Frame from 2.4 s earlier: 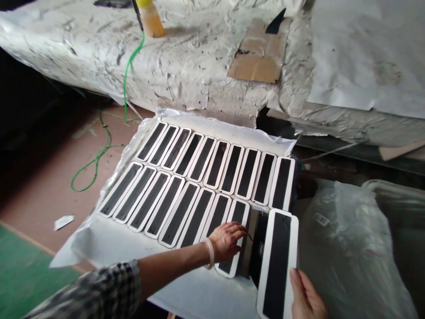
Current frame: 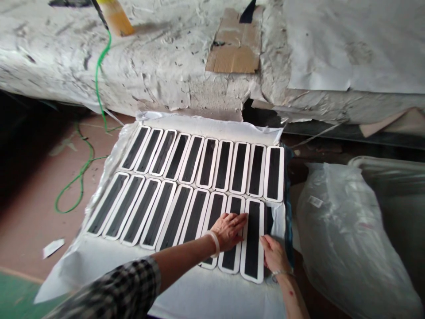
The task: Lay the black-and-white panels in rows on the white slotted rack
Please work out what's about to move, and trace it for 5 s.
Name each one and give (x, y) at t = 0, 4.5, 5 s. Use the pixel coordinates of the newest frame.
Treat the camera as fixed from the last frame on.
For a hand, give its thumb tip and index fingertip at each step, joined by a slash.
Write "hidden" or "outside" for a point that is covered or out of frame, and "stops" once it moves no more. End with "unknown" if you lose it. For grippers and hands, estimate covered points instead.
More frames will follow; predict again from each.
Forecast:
left hand: (244, 238)/(247, 219) outside outside/(293, 294)

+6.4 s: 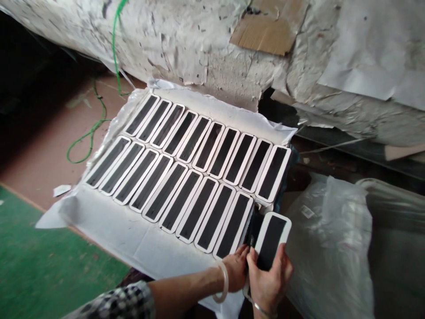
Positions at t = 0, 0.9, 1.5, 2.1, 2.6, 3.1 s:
black-and-white panel: (269, 248) (260, 239) (255, 235) (253, 237) (249, 223) (245, 209)
left hand: (251, 276)/(257, 252) (252, 226)/(254, 221) (246, 227)/(253, 216) (246, 229)/(253, 216) (238, 226)/(247, 216) (103, 223)/(112, 208)
right hand: (254, 246)/(286, 244) (249, 233)/(275, 233) (247, 228)/(265, 224) (250, 226)/(261, 220) unknown

